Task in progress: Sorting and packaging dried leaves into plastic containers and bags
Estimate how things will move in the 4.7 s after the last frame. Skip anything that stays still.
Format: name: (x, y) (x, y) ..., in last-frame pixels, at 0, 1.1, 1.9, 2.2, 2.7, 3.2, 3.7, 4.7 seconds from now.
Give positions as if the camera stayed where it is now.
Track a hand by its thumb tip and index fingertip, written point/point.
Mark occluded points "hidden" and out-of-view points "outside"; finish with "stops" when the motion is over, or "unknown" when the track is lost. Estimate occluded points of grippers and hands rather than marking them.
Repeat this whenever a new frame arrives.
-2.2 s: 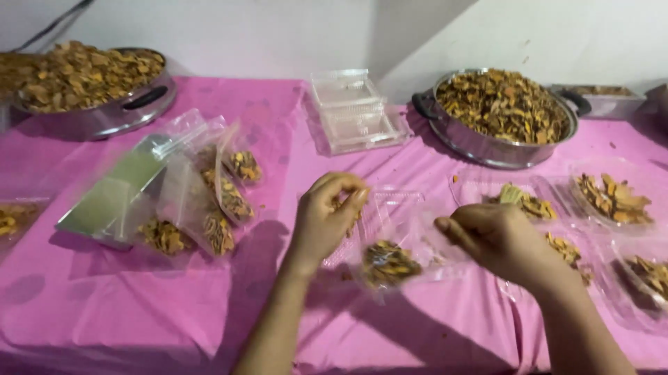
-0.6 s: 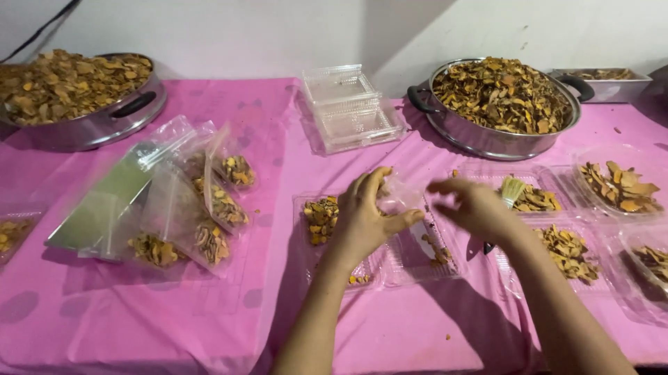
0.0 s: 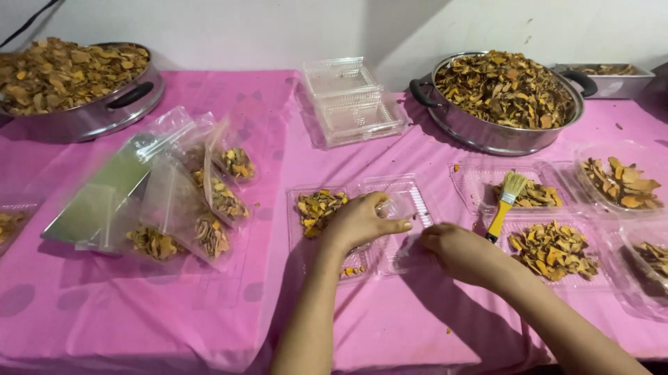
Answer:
left hand: (411, 228)/(387, 200) (402, 238)/(390, 193) (408, 229)/(393, 202) (409, 230)/(391, 201) (412, 235)/(397, 203) (408, 229)/(393, 200) (408, 229)/(391, 200) (415, 237)/(401, 206)
right hand: (429, 255)/(422, 247) (429, 213)/(423, 201) (409, 254)/(418, 244) (411, 250)/(408, 248) (432, 195)/(421, 183) (420, 224)/(421, 221) (419, 226)/(419, 222) (441, 251)/(449, 256)

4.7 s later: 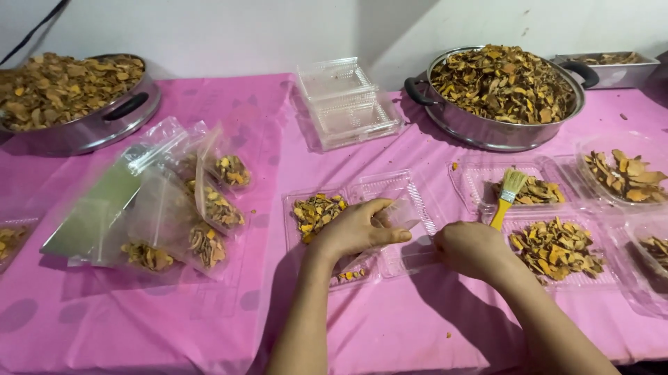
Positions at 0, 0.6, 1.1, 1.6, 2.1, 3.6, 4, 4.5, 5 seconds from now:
small clear zip bag of dark dried leaves: (384, 226) (385, 227) (407, 210) (436, 273) (480, 363) (416, 243) (418, 239) (279, 182) (255, 170)
left hand: (408, 240)/(395, 208) (408, 239)/(394, 207) (436, 247)/(404, 174) (435, 246)/(400, 157) (478, 324)/(473, 320) (411, 213)/(407, 213) (403, 204)/(395, 225) (272, 181)/(267, 176) (252, 188)/(244, 183)
right hand: (439, 252)/(448, 257) (428, 262)/(442, 264) (434, 199)/(438, 191) unknown

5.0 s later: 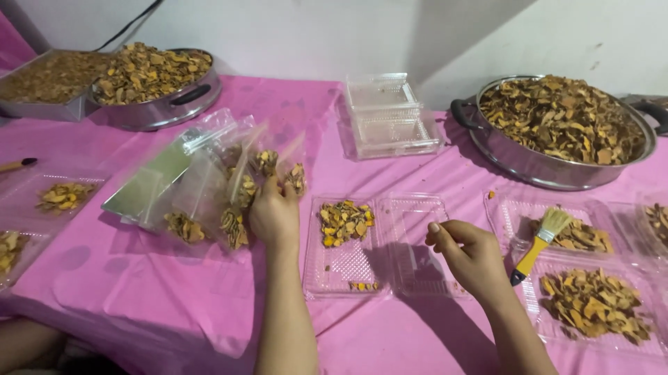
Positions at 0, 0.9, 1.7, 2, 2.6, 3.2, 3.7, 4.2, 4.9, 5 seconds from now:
small clear zip bag of dark dried leaves: (293, 170) (277, 172) stops
small clear zip bag: hidden hidden (148, 180) (155, 174) (102, 117) (398, 201) (394, 217) (387, 221) (395, 220) (403, 222)
left hand: (288, 186)/(282, 180) (0, 304)/(11, 338) (119, 179)/(124, 187) (133, 177)/(123, 186) (36, 124)/(48, 128) (362, 179)/(364, 173) (378, 211)/(368, 175) (412, 247)/(379, 181) (411, 240)/(389, 186) (414, 241)/(394, 186)
right hand: (432, 227)/(426, 238) (377, 312)/(373, 262) (402, 291)/(401, 252) (404, 290)/(406, 257) (405, 290)/(406, 258) (431, 195)/(444, 177) (420, 206)/(426, 206) (390, 221)/(391, 210) (400, 211)/(391, 214) (414, 204)/(404, 212)

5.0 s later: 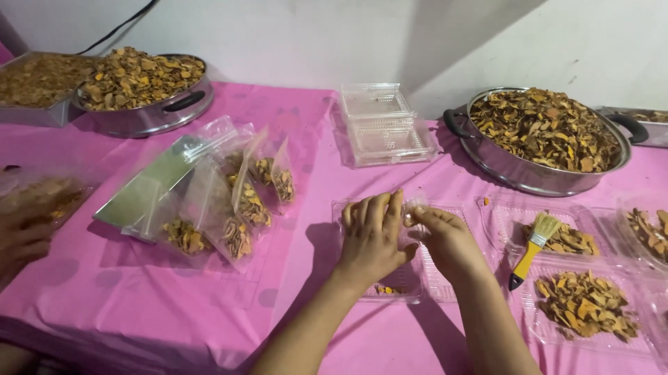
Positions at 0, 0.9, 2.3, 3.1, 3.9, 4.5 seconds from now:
small clear zip bag: (407, 224) (391, 230) (385, 253) (345, 222) (362, 222) (367, 225)
handful of yellow-brown dried leaves: (383, 226) (383, 226) (383, 226) hidden (391, 213) (393, 215)
left hand: (418, 242)/(399, 190) (409, 247)/(390, 202) (415, 253)/(423, 238) (371, 238)/(348, 210) (380, 243)/(360, 201) (383, 243)/(363, 201)
right hand: (417, 207)/(408, 214) (405, 235)/(401, 234) (408, 226)/(396, 252) (369, 238)/(363, 216) (392, 217)/(387, 199) (395, 218)/(388, 203)

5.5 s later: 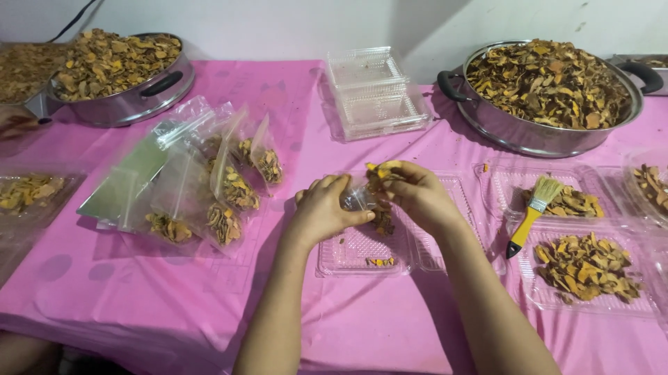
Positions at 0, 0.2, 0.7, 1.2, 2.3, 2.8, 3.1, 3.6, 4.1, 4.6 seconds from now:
small clear zip bag: (353, 200) (353, 200) (354, 199) (360, 200) (363, 199) (342, 196) (327, 198) (347, 209) (360, 209) (367, 205)
handful of yellow-brown dried leaves: (380, 181) (382, 183) (379, 189) (379, 192) (367, 197) (336, 194) (319, 214) hidden hidden hidden
left hand: (375, 216)/(347, 178) (374, 217)/(346, 178) (376, 215)/(348, 173) (378, 223)/(359, 177) (383, 219)/(361, 173) (365, 200)/(348, 163) (347, 183)/(328, 153) (364, 230)/(347, 183) (382, 218)/(357, 174) (385, 225)/(364, 174)
right hand: (383, 184)/(379, 168) (382, 188)/(377, 174) (382, 194)/(376, 185) (382, 200)/(378, 193) (388, 185)/(374, 167) (395, 160)/(378, 142) (382, 223)/(360, 196) (381, 202)/(374, 188) (383, 189)/(382, 170) (386, 189)/(387, 159)

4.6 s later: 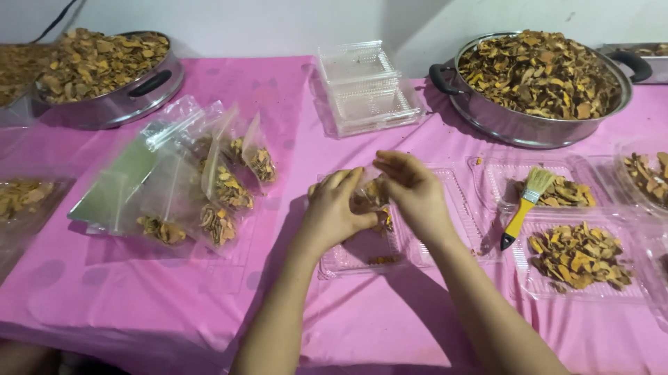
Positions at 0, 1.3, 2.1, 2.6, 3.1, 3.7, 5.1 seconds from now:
small clear zip bag: (363, 200) (323, 200) (351, 199) (326, 207) (326, 210) (353, 190) hidden
left hand: (382, 220)/(359, 169) (344, 177)/(336, 167) (364, 213)/(346, 167) (331, 174)/(340, 165) (345, 178)/(343, 192) (369, 206)/(348, 159) (357, 189)/(331, 129)
right hand: (382, 184)/(382, 153) (337, 196)/(343, 193) (371, 187)/(356, 171) (366, 216)/(357, 190) (356, 217)/(347, 202) (372, 175)/(363, 162) (659, 157)/outside

